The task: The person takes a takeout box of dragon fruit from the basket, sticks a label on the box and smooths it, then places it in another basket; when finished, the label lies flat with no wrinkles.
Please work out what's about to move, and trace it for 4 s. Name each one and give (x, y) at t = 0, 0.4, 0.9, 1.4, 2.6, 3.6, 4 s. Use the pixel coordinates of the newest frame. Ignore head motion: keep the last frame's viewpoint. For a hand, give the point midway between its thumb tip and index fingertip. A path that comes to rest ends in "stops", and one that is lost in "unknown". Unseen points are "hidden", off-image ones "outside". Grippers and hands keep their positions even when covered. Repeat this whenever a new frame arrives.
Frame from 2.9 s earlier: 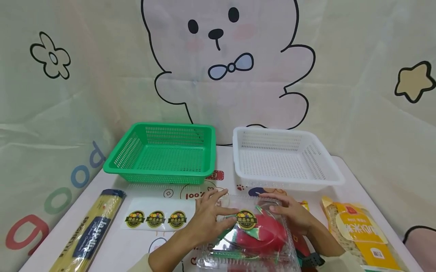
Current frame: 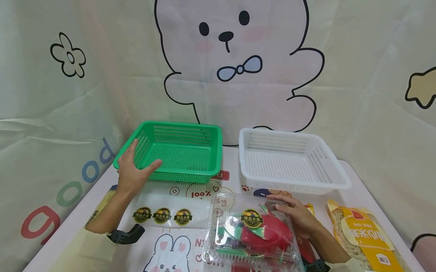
clear plastic takeout box of dragon fruit: (253, 231) (252, 232) (252, 232) (252, 231) (251, 211) (241, 170) (228, 153)
left hand: (149, 150) (137, 147) (133, 149) (134, 153) stops
right hand: (275, 202) (275, 202) (275, 203) (274, 202) (276, 178) (268, 141) (255, 125)

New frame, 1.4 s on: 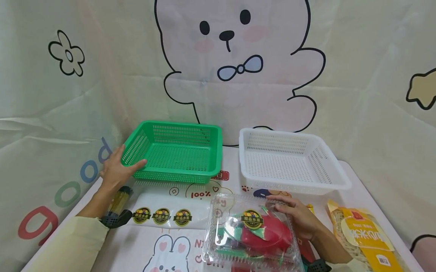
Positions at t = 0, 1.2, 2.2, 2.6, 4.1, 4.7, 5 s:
clear plastic takeout box of dragon fruit: (252, 232) (252, 212) (241, 171) (228, 153) (181, 145) (177, 151) (174, 153)
right hand: (274, 203) (277, 179) (269, 141) (256, 125) (204, 123) (196, 131) (193, 133)

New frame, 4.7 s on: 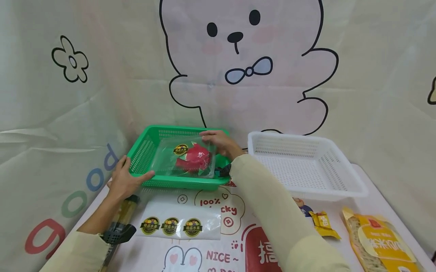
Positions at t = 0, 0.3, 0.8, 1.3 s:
clear plastic takeout box of dragon fruit: (185, 157) (181, 159) (178, 159) (176, 159)

